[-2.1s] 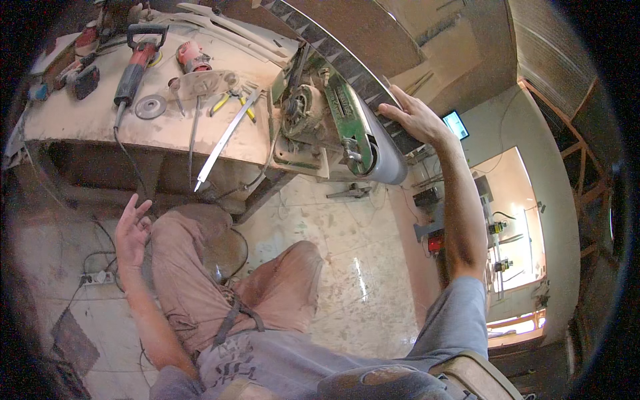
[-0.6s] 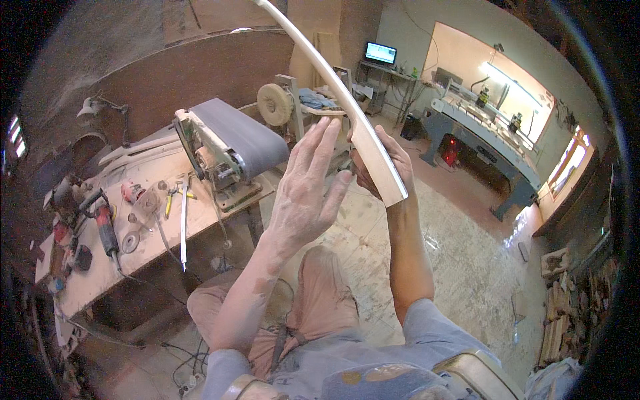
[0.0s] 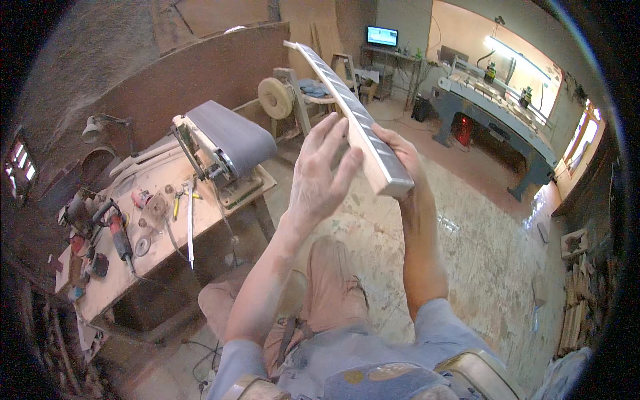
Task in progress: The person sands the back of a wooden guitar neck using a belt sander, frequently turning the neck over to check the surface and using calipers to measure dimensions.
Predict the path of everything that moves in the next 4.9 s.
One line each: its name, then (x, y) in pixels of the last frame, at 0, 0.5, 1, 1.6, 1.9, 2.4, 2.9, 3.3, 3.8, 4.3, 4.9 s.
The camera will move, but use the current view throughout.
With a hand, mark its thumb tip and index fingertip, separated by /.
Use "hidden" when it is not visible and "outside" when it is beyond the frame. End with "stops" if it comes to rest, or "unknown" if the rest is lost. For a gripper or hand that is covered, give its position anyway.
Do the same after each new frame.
wooden guitar neck with dark fretboard: (345, 105) (357, 167) (351, 158) (331, 110) (294, 89) (220, 98) (198, 110) (197, 110) (233, 111) (237, 114) (169, 208)
left hand: (355, 150)/(342, 115) (338, 166)/(349, 164) (333, 166)/(342, 159) (346, 139)/(349, 125) (291, 101)/(308, 94) (131, 182)/(137, 161) (128, 192)/(136, 174) (200, 112)/(200, 103) (235, 108)/(234, 97) (244, 113)/(242, 98) (111, 191)/(136, 163)
right hand: (380, 123)/(358, 125) (359, 150)/(353, 161) (357, 148)/(348, 154) (369, 158)/(348, 161) (338, 127)/(318, 126) (242, 108)/(254, 102) (211, 112)/(220, 104) (229, 115)/(233, 110) (259, 127)/(256, 104) (270, 131)/(282, 117) (275, 248)/(267, 256)

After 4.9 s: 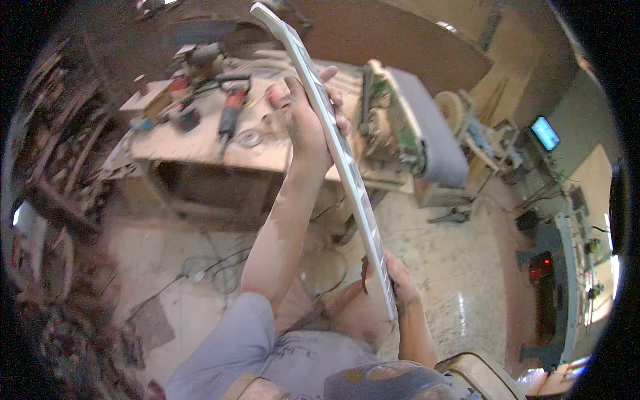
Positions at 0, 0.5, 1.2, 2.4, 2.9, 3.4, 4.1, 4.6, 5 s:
wooden guitar neck with dark fretboard: (335, 145) (284, 175) (258, 173) (229, 210) (266, 276) (272, 284) (275, 281) stops
long metal calipers: (316, 158) (316, 158) (316, 158) (358, 162) (350, 216) (334, 231) stops
left hand: (288, 75)/(333, 73) (253, 114)/(273, 114) (235, 118)/(260, 110) (211, 217)/(244, 220) (249, 283)/(272, 293) (254, 291)/(280, 305) stops
right hand: (390, 258)/(370, 253) (333, 243)/(315, 239) (319, 197)/(312, 201) (352, 189)/(348, 194) (340, 215)/(343, 195) (329, 236)/(324, 211) (327, 237)/(320, 216) stops

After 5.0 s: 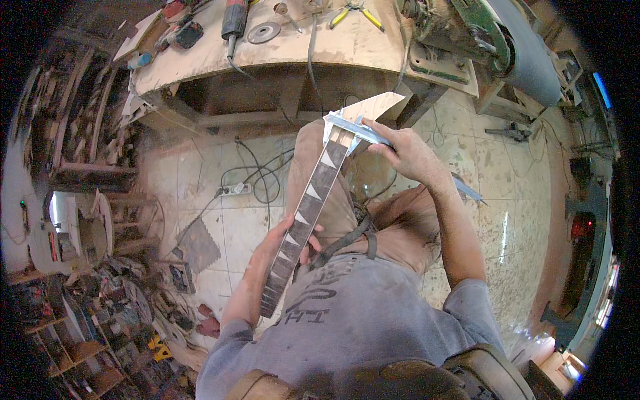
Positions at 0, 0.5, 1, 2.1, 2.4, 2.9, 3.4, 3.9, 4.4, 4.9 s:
wooden guitar neck with dark fretboard: (315, 195) (314, 195) (315, 195) (284, 187) (278, 161) (287, 104) (342, 23) outside outside outside
long metal calipers: (385, 143) (386, 143) (385, 143) (383, 38) stops
left hand: (290, 212)/(318, 227) (290, 211)/(318, 228) (288, 213)/(318, 229) (267, 213)/(290, 213) (278, 197)/(284, 185) (250, 18)/(279, 28) outside outside outside outside
right hand: (373, 149)/(364, 119) (372, 150)/(365, 121) (369, 152)/(364, 121) (366, 17)/(374, 11) (346, 97)/(344, 79) (336, 204)/(325, 170) (463, 222)/(422, 151) (534, 192)/(503, 85) (530, 163)/outside (520, 115)/outside

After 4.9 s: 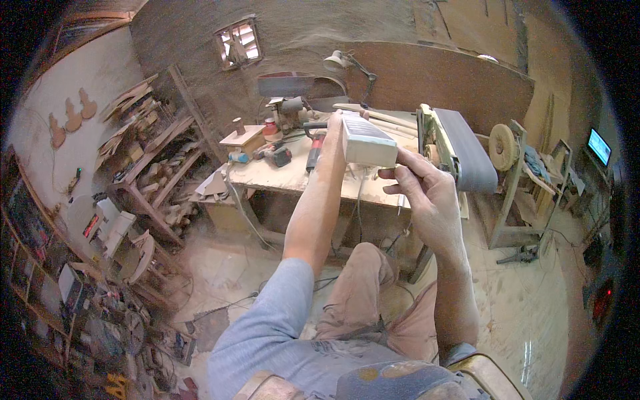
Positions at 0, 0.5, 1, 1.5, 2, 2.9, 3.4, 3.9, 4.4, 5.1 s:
wooden guitar neck with dark fretboard: (363, 133) (401, 117) (467, 119) (471, 121) (465, 114) (468, 134) (472, 137) (450, 125) (525, 157) (516, 165)
left hand: (340, 108)/(355, 109) (357, 73)/(381, 74) (371, 101)/(376, 104) (340, 134)/(349, 135) (342, 147)/(347, 145) (471, 138)/(473, 126) (453, 130)/(457, 130) (460, 141)/(455, 130) (499, 123)/(498, 105) (463, 118)/(465, 102)
right hand: (402, 166)/(389, 143) (429, 143)/(417, 148) (470, 125)/(479, 126) (475, 130)/(478, 132) (466, 124)/(468, 128) (485, 162)/(488, 139) (498, 181)/(500, 153) (453, 202)/(466, 165) (552, 238)/(558, 192) (551, 246)/(561, 207)

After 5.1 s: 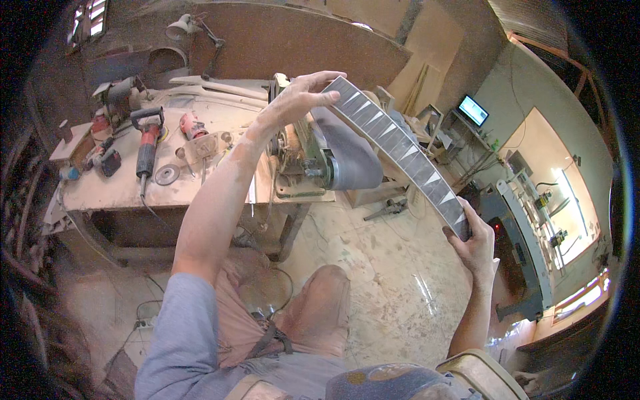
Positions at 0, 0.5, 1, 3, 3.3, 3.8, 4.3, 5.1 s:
left hand: (340, 96)/(344, 76) (334, 92)/(341, 92) (338, 90)/(341, 92) (330, 89)/(331, 90) stops
right hand: (449, 233)/(461, 197) (455, 222)/(460, 185) (456, 227)/(460, 185) (456, 224)/(459, 184) (455, 221)/(456, 181) (454, 228)/(457, 185) stops

